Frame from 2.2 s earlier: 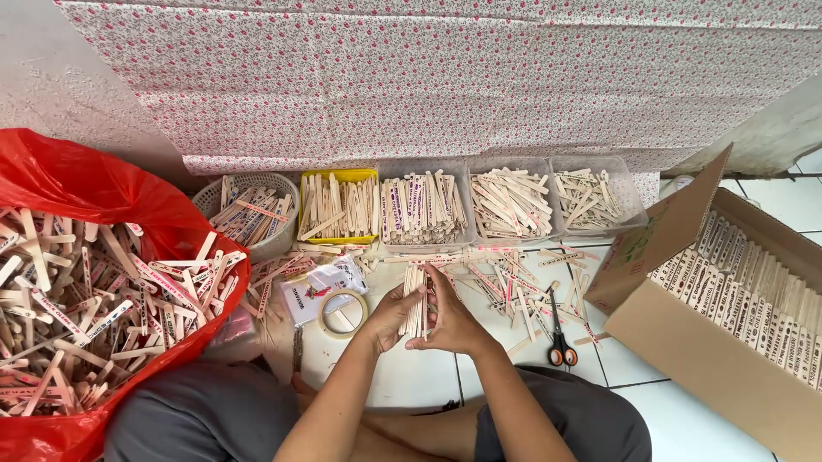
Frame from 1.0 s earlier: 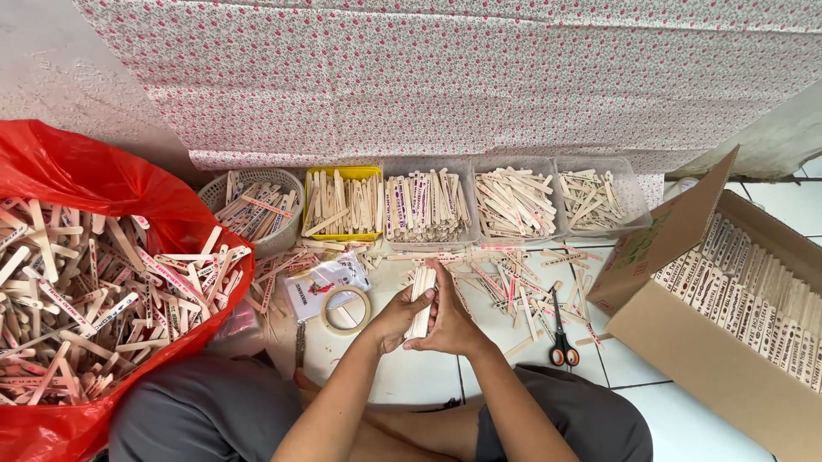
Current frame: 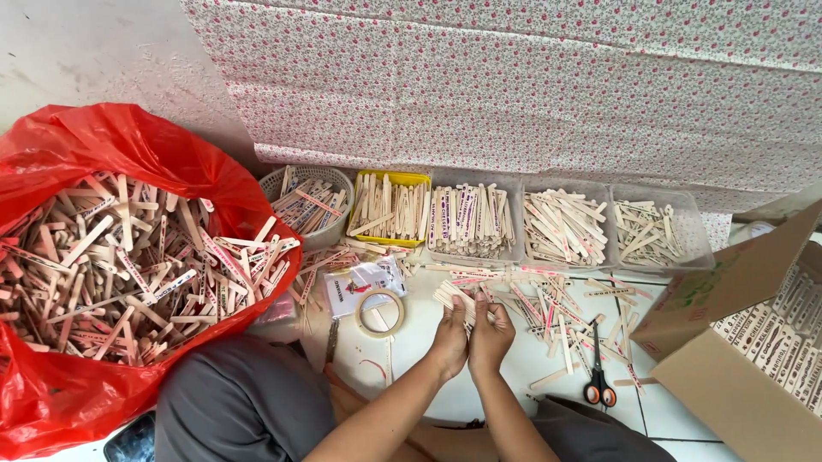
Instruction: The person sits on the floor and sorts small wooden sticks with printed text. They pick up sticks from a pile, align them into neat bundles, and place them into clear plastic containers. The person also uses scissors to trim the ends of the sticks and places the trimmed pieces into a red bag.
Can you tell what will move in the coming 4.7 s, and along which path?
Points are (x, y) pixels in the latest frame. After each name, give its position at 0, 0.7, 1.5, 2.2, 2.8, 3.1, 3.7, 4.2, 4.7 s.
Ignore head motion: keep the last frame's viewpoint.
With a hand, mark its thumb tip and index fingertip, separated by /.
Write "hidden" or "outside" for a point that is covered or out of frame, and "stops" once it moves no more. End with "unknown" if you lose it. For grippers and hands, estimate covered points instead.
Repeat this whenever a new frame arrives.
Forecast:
large bundle of wooden sticks: (462, 304) (464, 310) (511, 297) (518, 295) (510, 302) (508, 303) (486, 304) (431, 290) (447, 284)
small clear plastic bag: hidden hidden (386, 254) (447, 283) (462, 284) (462, 287) (459, 293) (425, 270) (442, 276)
left hand: (448, 287)/(462, 295) (457, 292)/(464, 299) (394, 247)/(389, 255) (456, 302)/(446, 295) (466, 309)/(461, 303) (470, 311)/(470, 310) (434, 280)/(402, 288) (437, 276)/(447, 274) (416, 264)/(421, 266)
right hand: (481, 294)/(474, 307) (474, 297)/(477, 311) (525, 286)/(530, 308) (533, 284)/(535, 297) (520, 285)/(526, 295) (518, 288)/(523, 297) (500, 293)/(499, 312) (443, 317)/(446, 296) (460, 306)/(458, 290)

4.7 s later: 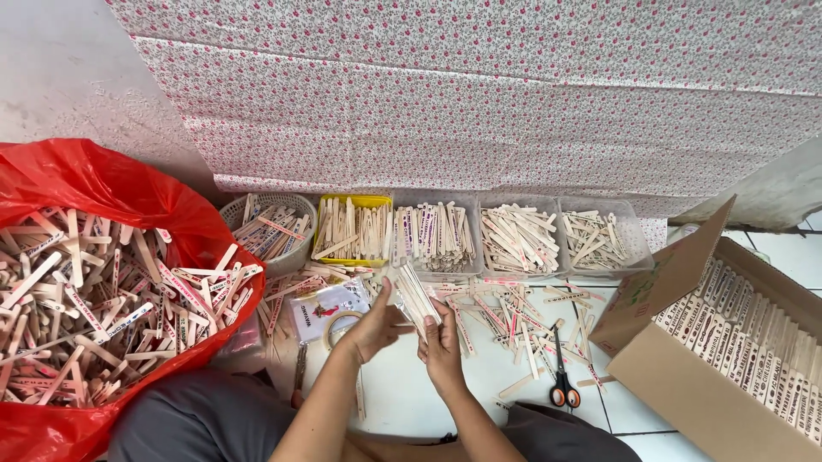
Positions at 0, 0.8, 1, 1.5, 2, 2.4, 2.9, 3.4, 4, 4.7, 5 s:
large bundle of wooden sticks: (415, 298) (397, 301) (394, 302) (385, 300) (357, 312) (343, 306) (342, 307) (349, 322) (329, 323) (321, 320) (320, 317)
small clear plastic bag: (410, 290) (400, 305) (398, 306) (387, 303) (360, 319) (349, 315) (348, 312) (355, 326) (336, 326) stops
small bunch of wooden sticks: hidden hidden hidden hidden hidden hidden hidden hidden (416, 312) (397, 317) (387, 319)
left hand: (383, 280)/(390, 283) (416, 296)/(423, 296) (416, 297)/(420, 306) (400, 290)/(415, 303) (369, 292)/(373, 298) (348, 289)/(354, 301) (339, 287)/(344, 290) (348, 302)/(354, 308) (332, 305)/(336, 312) (316, 303)/(316, 308) (315, 297)/(315, 303)
right hand: (428, 318)/(426, 303) (408, 340)/(417, 304) (412, 336)/(412, 306) (396, 330)/(403, 300) (363, 342)/(368, 311) (347, 335)/(353, 313) (393, 330)/(390, 325) (427, 364)/(433, 349) (422, 327)/(429, 321) (402, 331)/(406, 327) (399, 335)/(399, 311)

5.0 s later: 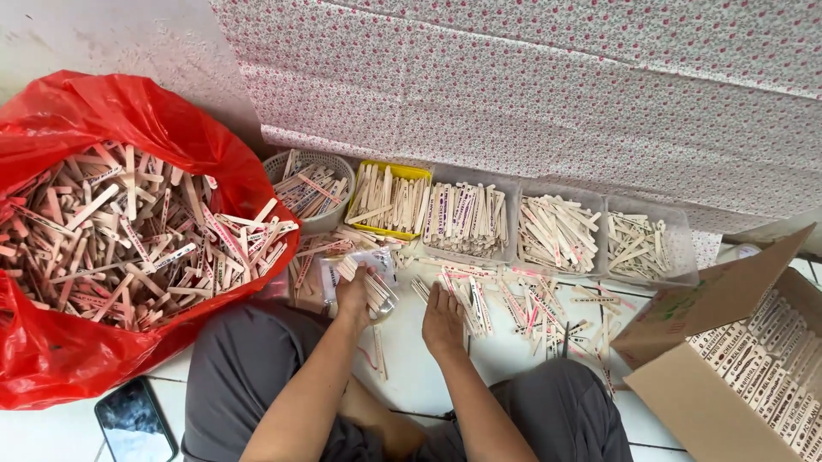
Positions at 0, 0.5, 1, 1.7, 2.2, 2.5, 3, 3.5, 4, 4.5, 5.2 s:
large bundle of wooden sticks: (363, 282) (365, 282) (365, 282) (366, 283) (366, 284) (365, 284) (368, 278) (374, 277) (382, 277) (402, 285) (390, 282)
small clear plastic bag: (375, 290) (376, 290) (376, 290) (377, 291) (378, 291) (378, 291) (376, 282) (384, 281) (392, 281) (410, 291) (398, 288)
small bunch of wooden sticks: (425, 294) (426, 294) (424, 291) (421, 294) (433, 292) (438, 308) (427, 305) (418, 297) (413, 305) hidden hidden
left hand: (362, 263)/(361, 268) (362, 263)/(362, 269) (362, 264)/(360, 268) (364, 264)/(362, 268) (364, 264)/(363, 267) (364, 266)/(362, 270) (371, 258)/(372, 258) (384, 259)/(375, 258) (402, 270)/(386, 261) (423, 288)/(411, 274) (408, 275)/(399, 270)
right hand: (435, 311)/(437, 288) (435, 312)/(438, 287) (433, 309)/(435, 284) (427, 312)/(431, 289) (437, 308)/(452, 279) (436, 303)/(442, 305) (435, 318)/(446, 281) (431, 314)/(441, 281) (420, 339)/(431, 278) (413, 320)/(425, 280) (413, 303)/(414, 298)

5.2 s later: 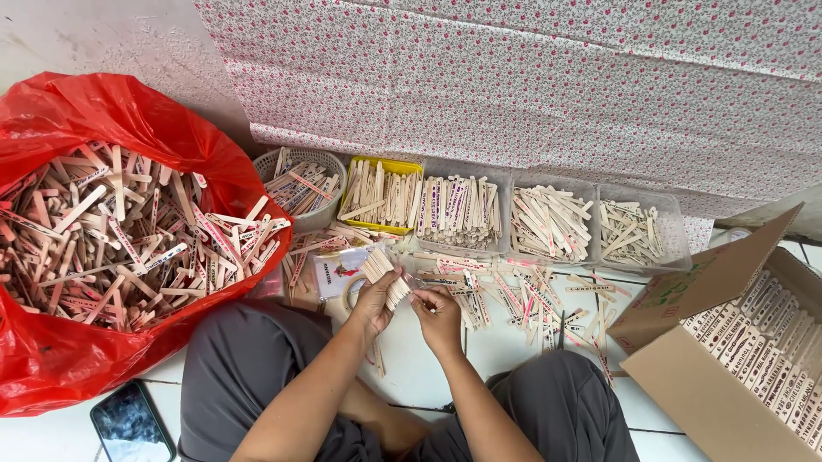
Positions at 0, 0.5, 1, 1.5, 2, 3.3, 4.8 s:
large bundle of wooden sticks: (385, 277) (390, 277) (389, 276) (389, 278) (386, 282) (364, 270) (365, 274)
small clear plastic bag: (394, 282) (397, 283) (395, 282) (395, 282) (392, 283) (372, 272) (373, 278)
left hand: (404, 269)/(394, 265) (404, 272)/(393, 264) (405, 270)/(395, 264) (408, 271)/(396, 266) (396, 263)/(393, 270) (378, 261)/(367, 261) (379, 264)/(368, 268)
right hand: (410, 297)/(411, 292) (424, 295)/(420, 296) (417, 299)/(416, 295) (410, 309)/(411, 291) (389, 321)/(401, 280) (455, 282)/(453, 273) (445, 275)/(430, 270)

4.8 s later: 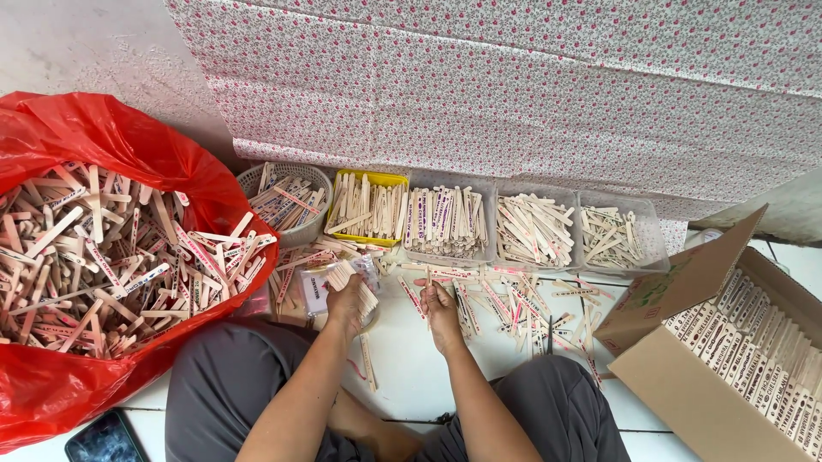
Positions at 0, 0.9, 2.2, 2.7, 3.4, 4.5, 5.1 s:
large bundle of wooden sticks: (351, 287) (346, 284) (354, 282) (372, 287) (353, 280) stops
small clear plastic bag: (358, 291) (355, 286) (363, 282) (378, 290) (361, 288) stops
few pink-printed wooden sticks: (430, 290) (406, 292) (389, 293) (384, 289) hidden hidden hidden
small bunch of pink-printed wooden sticks: hidden hidden hidden hidden (411, 293) (428, 289) (439, 288)
left hand: (364, 276)/(353, 281) (356, 272)/(347, 277) (364, 275)/(350, 278) (387, 285)/(370, 278) (369, 283)/(354, 283) stops
right hand: (430, 285)/(416, 280) (405, 296)/(404, 319) (400, 309)/(405, 288) (401, 333)/(398, 280) (411, 306)/(415, 292) (440, 302)/(444, 297) (433, 293)/(430, 280)

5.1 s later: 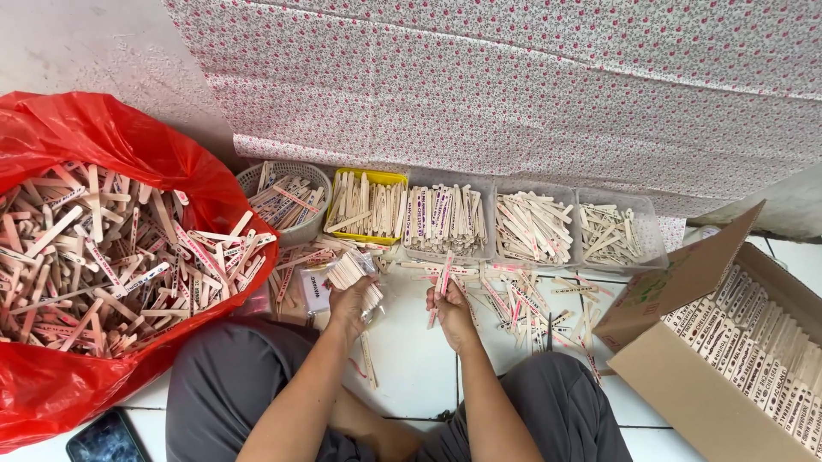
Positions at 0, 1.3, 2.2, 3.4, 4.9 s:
small bunch of pink-printed wooden sticks: (441, 289) (437, 300) (426, 298) (423, 296) (413, 293)
right hand: (434, 294)/(432, 281) (413, 283)/(420, 305) (405, 287)/(423, 297) (398, 296)/(417, 296) (412, 283)/(403, 282)

